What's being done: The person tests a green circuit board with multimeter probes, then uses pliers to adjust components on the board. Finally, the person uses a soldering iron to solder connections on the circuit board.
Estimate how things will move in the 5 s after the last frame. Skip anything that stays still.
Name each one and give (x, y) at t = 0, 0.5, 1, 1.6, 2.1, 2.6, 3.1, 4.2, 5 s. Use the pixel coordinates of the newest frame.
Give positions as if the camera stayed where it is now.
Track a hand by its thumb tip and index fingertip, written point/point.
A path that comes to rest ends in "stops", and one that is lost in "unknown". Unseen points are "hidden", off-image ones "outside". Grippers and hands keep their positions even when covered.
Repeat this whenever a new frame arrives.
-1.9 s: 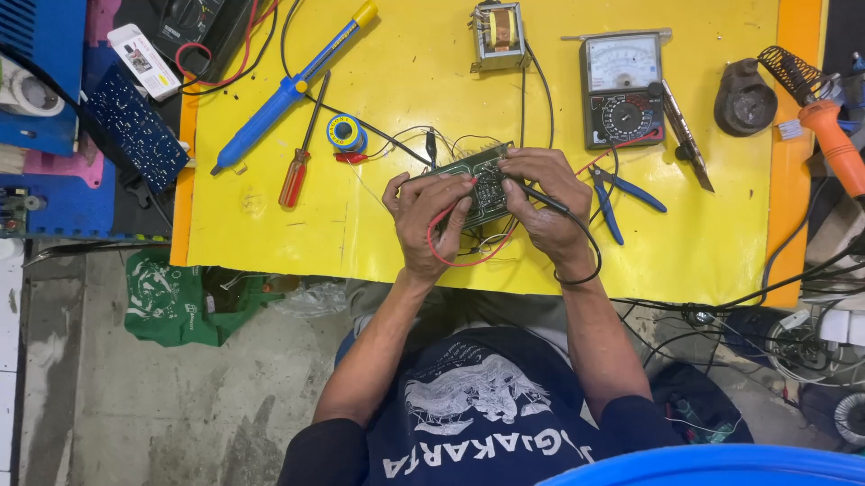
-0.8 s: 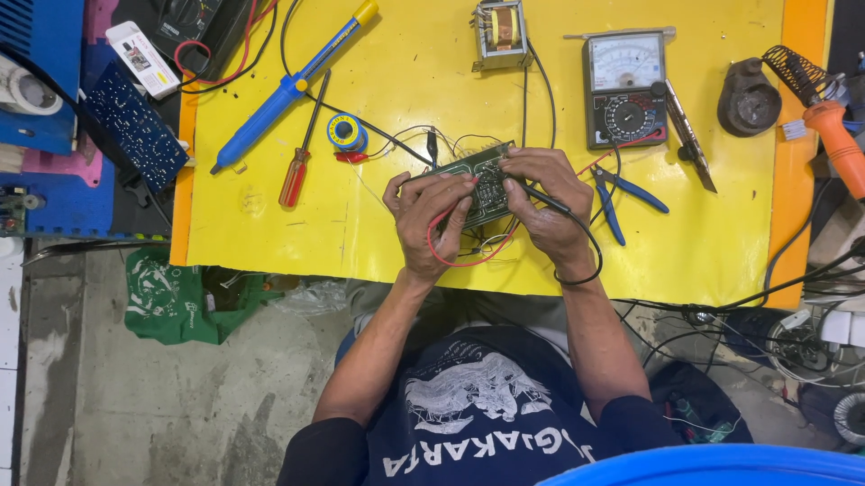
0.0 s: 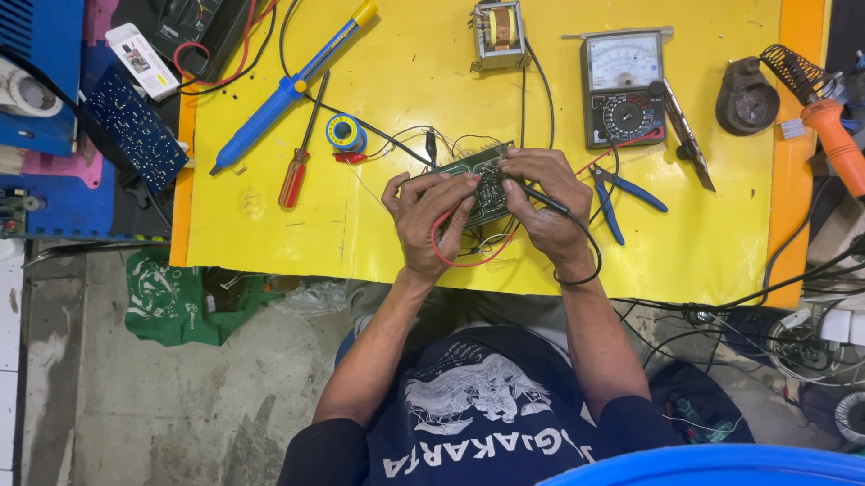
right hand: (502, 176)/(502, 169) (502, 175)/(502, 168) (503, 176)/(503, 169) (504, 178)/(504, 170) (521, 180)/(514, 164) (546, 191)/(555, 144) (506, 191)/(506, 177) (507, 187)/(507, 176) (512, 185)/(510, 175)

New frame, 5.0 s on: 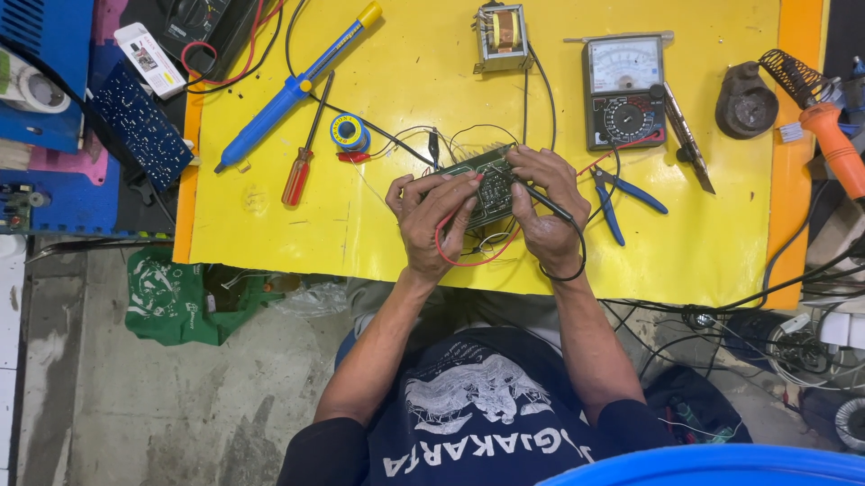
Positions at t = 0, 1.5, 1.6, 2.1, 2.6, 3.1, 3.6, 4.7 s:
red multimeter probe: (464, 196) (464, 196) (464, 196) (464, 197) (463, 197) (450, 199) (440, 196) (438, 189)
black multimeter probe: (545, 201) (544, 199) (544, 199) (545, 199) (543, 198) (556, 195) (529, 176) (522, 168)
left hand: (474, 199)/(478, 184) (474, 199)/(478, 184) (474, 199)/(478, 184) (474, 200)/(478, 183) (474, 200)/(478, 183) (459, 199)/(463, 183) (450, 198)/(451, 182) (446, 188)/(447, 175)
right hand: (514, 183)/(512, 173) (513, 181)/(512, 173) (513, 182)/(512, 172) (513, 182)/(511, 172) (512, 180)/(511, 172) (533, 174)/(529, 150) (494, 178)/(497, 173) (490, 167)/(500, 166)

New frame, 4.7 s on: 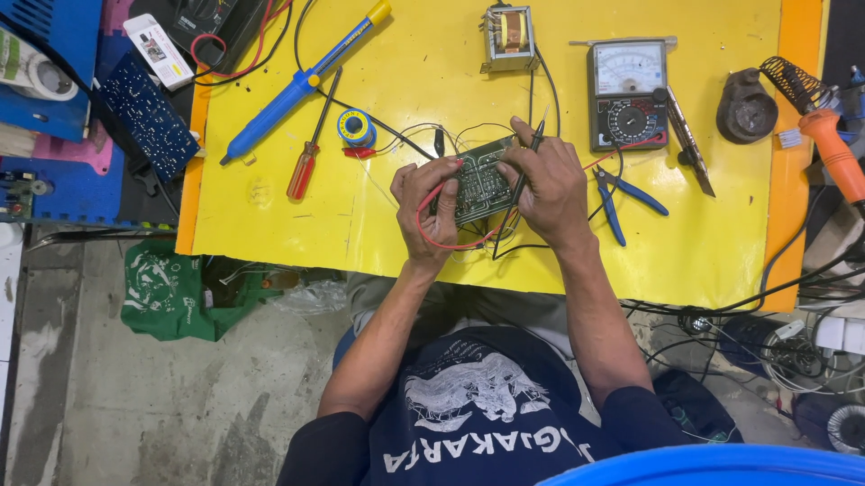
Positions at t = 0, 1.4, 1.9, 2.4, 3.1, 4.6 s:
red multimeter probe: (445, 182) (456, 191) (464, 190) (464, 190) (450, 190) (446, 193)
black multimeter probe: (527, 165) (560, 177) (539, 205) (537, 209) (544, 186) (534, 182)
left hand: (453, 182)/(455, 169) (469, 192)/(471, 177) (479, 193)/(481, 177) (479, 193)/(482, 177) (458, 191)/(463, 174) (452, 197)/(453, 182)
right hand: (497, 163)/(506, 163) (552, 174)/(545, 122) (508, 186)/(509, 175) (507, 185)/(505, 177) (521, 165)/(511, 150) (508, 161)/(515, 159)

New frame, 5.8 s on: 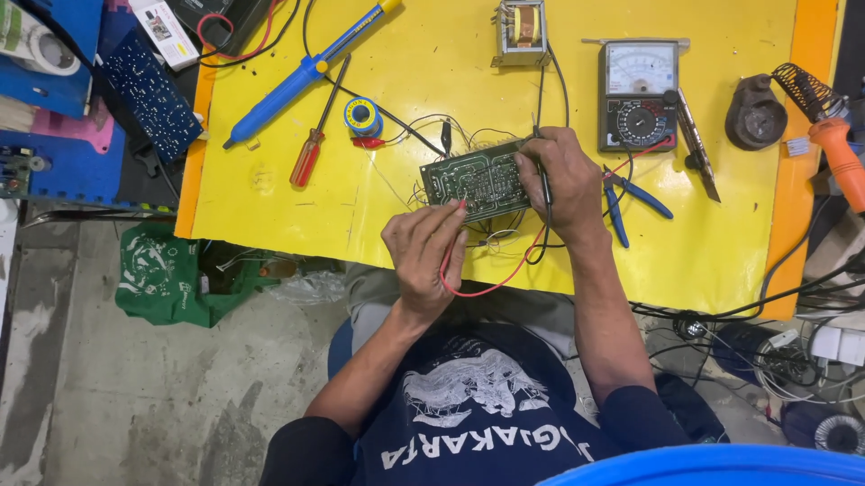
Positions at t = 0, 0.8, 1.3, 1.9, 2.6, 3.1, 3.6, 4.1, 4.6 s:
red multimeter probe: (456, 227) (461, 207) (460, 210) (461, 207) stops
black multimeter probe: (543, 177) (542, 174) (546, 179) (546, 181) (546, 185) (542, 204) (547, 205) (550, 201) (525, 199)
left hand: (468, 232)/(469, 214) (471, 212)/(471, 192) (469, 214)/(470, 194) (467, 214)/(470, 195) (462, 202)/(463, 180) (463, 202)/(464, 180) (464, 203)/(464, 180) (463, 205)/(465, 184) (463, 206)/(466, 187)
right hand: (521, 153)/(525, 153) (520, 149)/(524, 148) (525, 157)/(525, 155) (529, 165)/(530, 162) (525, 166)/(530, 161) (514, 198)/(522, 191) (521, 194)/(527, 188) (522, 191)/(529, 180) (505, 182)/(508, 176)

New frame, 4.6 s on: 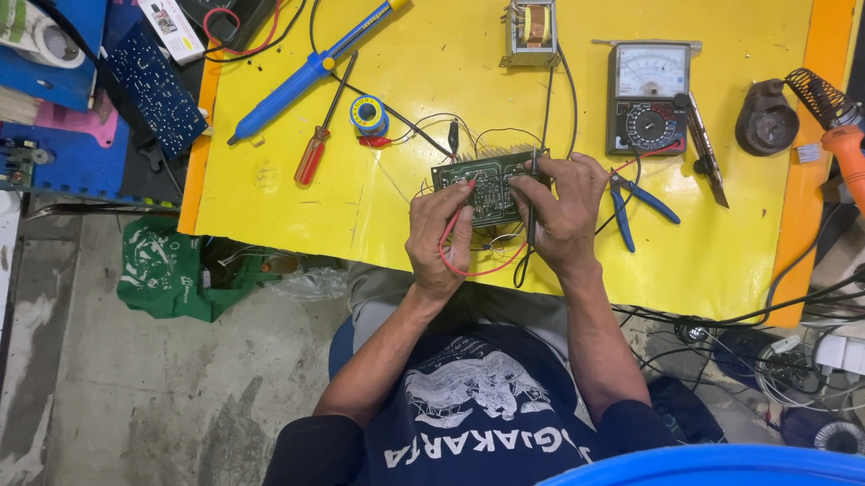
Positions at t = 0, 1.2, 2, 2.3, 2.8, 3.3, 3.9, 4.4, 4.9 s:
black multimeter probe: (531, 203) (519, 231) (519, 231) (519, 231) (565, 200) (560, 189) stops
right hand: (511, 184)/(514, 178) (494, 210)/(496, 197) (494, 211)/(496, 198) (495, 211)/(495, 198) (547, 183)/(542, 170) (536, 172)/(537, 169) (533, 168)/(539, 166) stops

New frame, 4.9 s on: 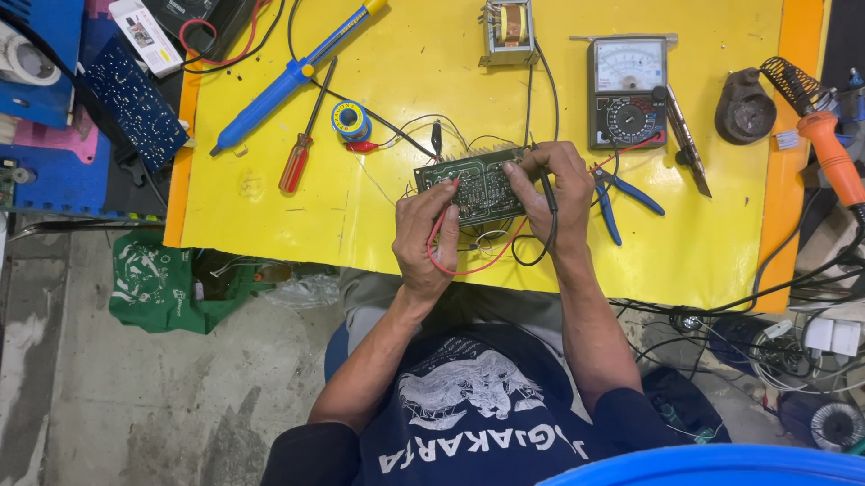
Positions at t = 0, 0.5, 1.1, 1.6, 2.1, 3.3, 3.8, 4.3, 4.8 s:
left hand: (454, 207)/(456, 188) (453, 208)/(455, 188) (454, 208)/(456, 188) (454, 210)/(456, 190) (448, 213)/(450, 193) (494, 190)/(494, 171) (497, 177)/(493, 172) (490, 176)/(489, 173) (486, 169)/(485, 167)

